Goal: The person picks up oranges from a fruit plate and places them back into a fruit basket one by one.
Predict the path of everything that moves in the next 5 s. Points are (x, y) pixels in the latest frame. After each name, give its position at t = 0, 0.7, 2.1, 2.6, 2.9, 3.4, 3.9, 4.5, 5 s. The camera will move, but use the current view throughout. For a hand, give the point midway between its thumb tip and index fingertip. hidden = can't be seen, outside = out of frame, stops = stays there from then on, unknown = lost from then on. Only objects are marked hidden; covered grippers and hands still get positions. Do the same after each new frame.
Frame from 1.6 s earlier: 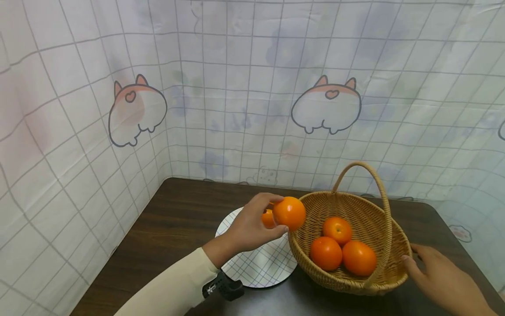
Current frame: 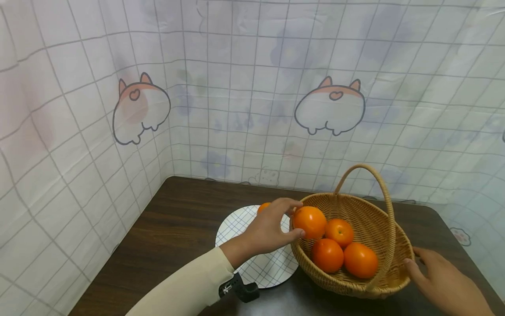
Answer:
orange: (310, 223) (320, 230) stops
orange: (267, 211) (267, 211) (267, 211) (267, 211) (267, 211) (269, 215) (269, 215) (267, 222) (268, 221)
left hand: (300, 216) (285, 215) (265, 210) (267, 210) (267, 210) (266, 211) (266, 211) (266, 216) (266, 217)

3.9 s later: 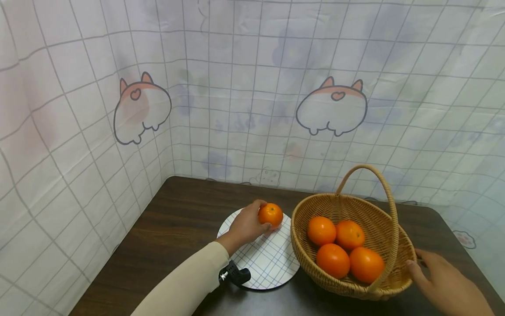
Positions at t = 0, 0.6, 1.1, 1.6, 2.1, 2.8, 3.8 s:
orange: (271, 216) (269, 222) (269, 222) (272, 220) (274, 217) (281, 213) (304, 219)
left hand: (267, 212) (267, 217) (267, 218) (268, 215) (270, 213) (276, 210) (298, 215)

